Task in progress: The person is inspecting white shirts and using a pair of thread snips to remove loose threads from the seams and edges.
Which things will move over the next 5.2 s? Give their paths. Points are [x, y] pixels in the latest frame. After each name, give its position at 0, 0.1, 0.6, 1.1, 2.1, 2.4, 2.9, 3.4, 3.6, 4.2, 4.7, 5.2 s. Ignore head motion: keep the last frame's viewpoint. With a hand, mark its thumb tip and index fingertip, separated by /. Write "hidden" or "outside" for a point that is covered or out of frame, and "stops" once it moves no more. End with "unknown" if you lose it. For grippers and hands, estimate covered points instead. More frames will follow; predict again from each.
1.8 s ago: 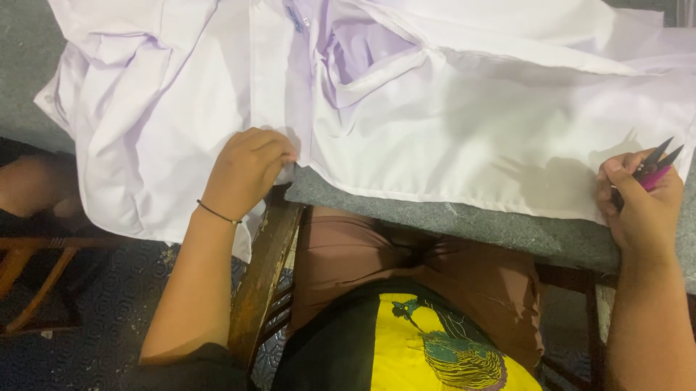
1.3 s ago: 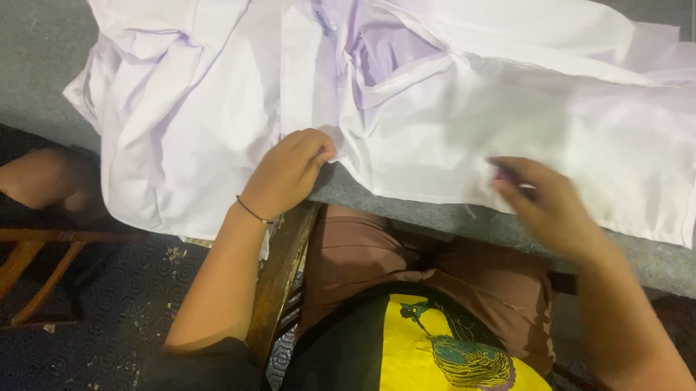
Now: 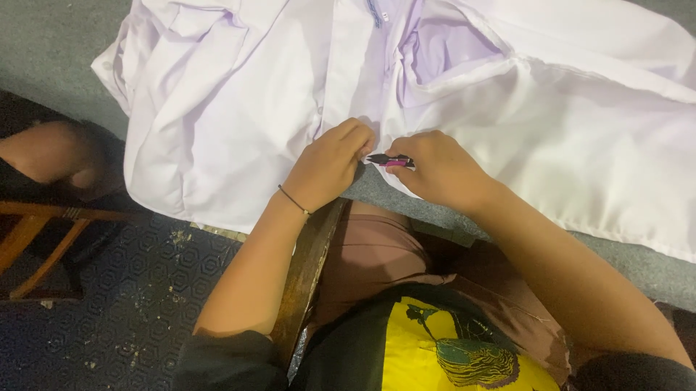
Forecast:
white collared shirt: [517, 103] [517, 104] [520, 104] [529, 112] [559, 109] [572, 109] [546, 107] [553, 108] [559, 107] [543, 99] [548, 101] [550, 100]
black and pink thread snips: [393, 161] [392, 161] [392, 162] [519, 201] outside outside outside outside outside outside outside outside
left hand: [368, 146]/[361, 157] [368, 145]/[361, 158] [368, 142]/[362, 153] [383, 183]/[368, 199] [459, 167]/[486, 171] [484, 191]/[516, 182] [600, 251]/[610, 238] [535, 213]/[539, 228] [504, 182]/[510, 192] [649, 248]/[652, 241] [659, 240]/[657, 243] [662, 245]/[647, 248]
right hand: [395, 167]/[391, 160] [394, 167]/[392, 159] [393, 169]/[390, 160] [504, 212]/[503, 190] outside outside outside outside outside [695, 243]/outside [693, 241]/outside outside

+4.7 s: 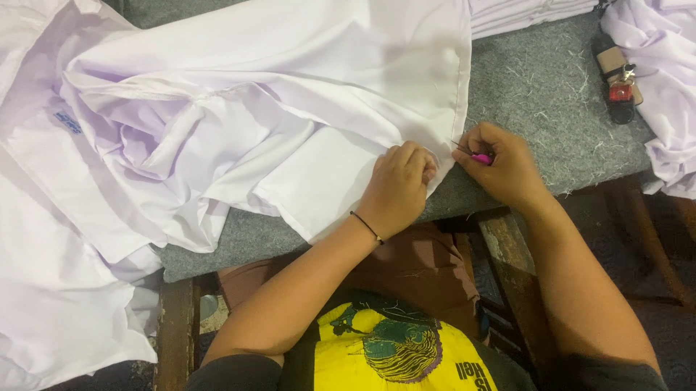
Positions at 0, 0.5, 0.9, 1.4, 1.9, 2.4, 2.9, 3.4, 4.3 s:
black and pink thread snips: [477, 156] [475, 156] [474, 156] [474, 155] [475, 156] [474, 156] [474, 156] [475, 156] [478, 172]
left hand: [427, 172]/[428, 175] [426, 178]/[421, 184] [423, 189]/[421, 202] [444, 176]/[437, 168] [431, 174]/[431, 174] [436, 171]/[430, 170] [429, 175]/[424, 180] [434, 184]/[428, 170] [430, 174]/[422, 178]
right hand: [459, 154]/[475, 157] [462, 155]/[473, 157] [462, 155]/[474, 156] [462, 156]/[474, 158] [462, 155]/[474, 157] [463, 155]/[474, 157] [464, 156]/[474, 158] [465, 155]/[475, 158] [461, 186]/[469, 165]

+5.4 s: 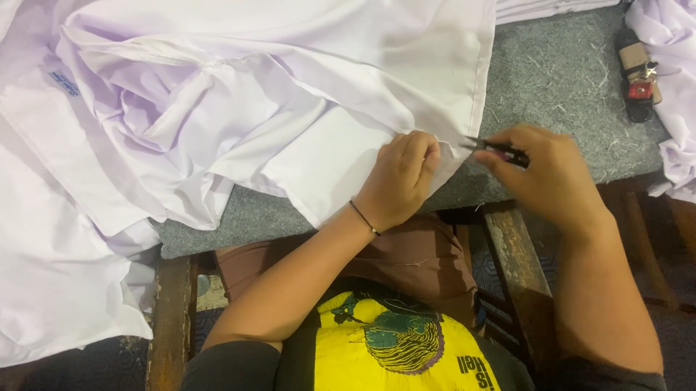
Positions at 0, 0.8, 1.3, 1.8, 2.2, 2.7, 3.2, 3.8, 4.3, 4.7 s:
white collared shirt: [266, 98] [271, 90] [268, 95] [275, 89] [275, 89] [275, 89] [260, 101] [240, 140] [282, 157] [283, 155]
black and pink thread snips: [497, 150] [510, 114] [514, 116] [556, 109] [538, 87] [527, 75] stops
left hand: [434, 153]/[431, 162] [443, 78]/[450, 71] [446, 70]/[445, 74] [498, 151]/[517, 139] [332, 119]/[337, 80] [151, 118]/[120, 84] [91, 168]/[24, 134] outside [5, 330]/[39, 318] [8, 329]/[12, 301]
right hand: [479, 159]/[485, 146] [531, 102]/[506, 115] [536, 97]/[509, 109] [585, 87]/[551, 90] [533, 97]/[552, 70] [462, 142]/[467, 120] [413, 210]/[383, 201] [533, 181]/[519, 171] unknown

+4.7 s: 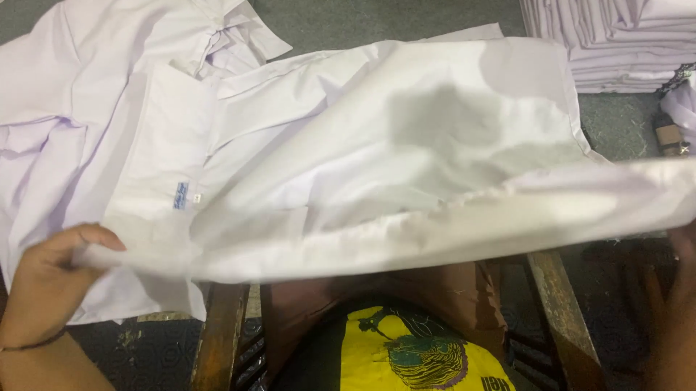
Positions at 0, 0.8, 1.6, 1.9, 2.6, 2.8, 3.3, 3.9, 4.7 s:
white collared shirt: [353, 168] [364, 142] [373, 141] [377, 147] [364, 160] [372, 159] [372, 143] [360, 136] [364, 129]
left hand: [102, 277]/[116, 250] [177, 188]/[156, 192] [229, 174]/[225, 177] [232, 198]/[179, 158] [319, 255]/[315, 248] [355, 170]/[352, 153] [349, 146]/[349, 136] [347, 144]/[349, 140] [355, 137]/[353, 138]

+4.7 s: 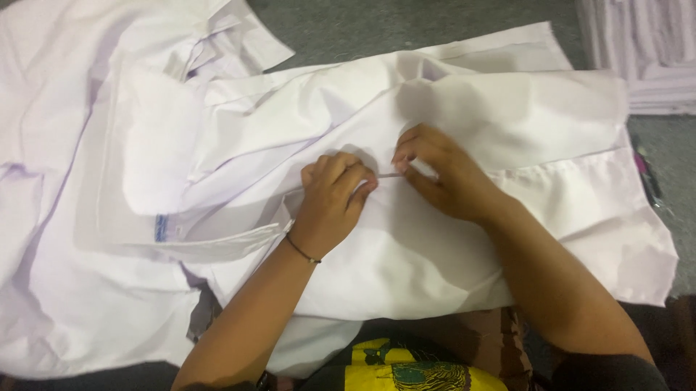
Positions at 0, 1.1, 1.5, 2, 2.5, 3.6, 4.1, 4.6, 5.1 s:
black and pink thread snips: [646, 176] [606, 149] [394, 176] [386, 181] [391, 178] [483, 165] [689, 180] [673, 178] [665, 182]
left hand: [372, 184]/[370, 184] [360, 178]/[362, 183] [362, 172]/[360, 176] [361, 172]/[360, 177] [361, 171]/[361, 176] [346, 160]/[350, 171] [345, 5]/[360, 7] [277, 145]/[291, 118] [224, 310]/[205, 288]
right hand: [405, 163]/[399, 163] [604, 162]/[602, 149] [405, 183]/[408, 168] [398, 186]/[400, 176] [403, 181]/[405, 173] [486, 173]/[477, 151] [684, 182]/[692, 166] [672, 195]/[686, 172] [624, 231]/[649, 235]

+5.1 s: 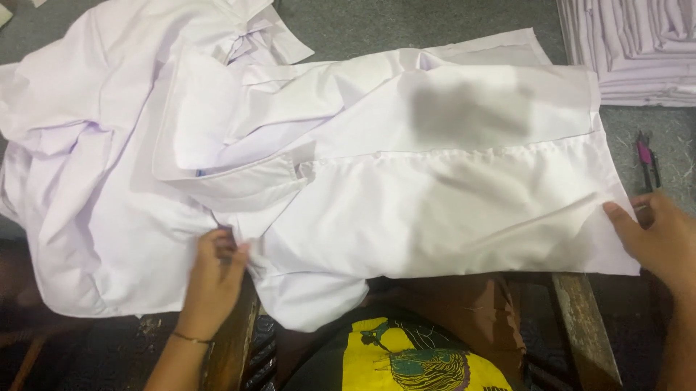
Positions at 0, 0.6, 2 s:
white collared shirt: [397, 168] [388, 173] [402, 185]
left hand: [249, 247]/[233, 234] [211, 260]/[188, 238] [228, 237]/[158, 212]
right hand: [608, 205]/[632, 211] [620, 226]/[635, 250] [629, 202]/[642, 222]

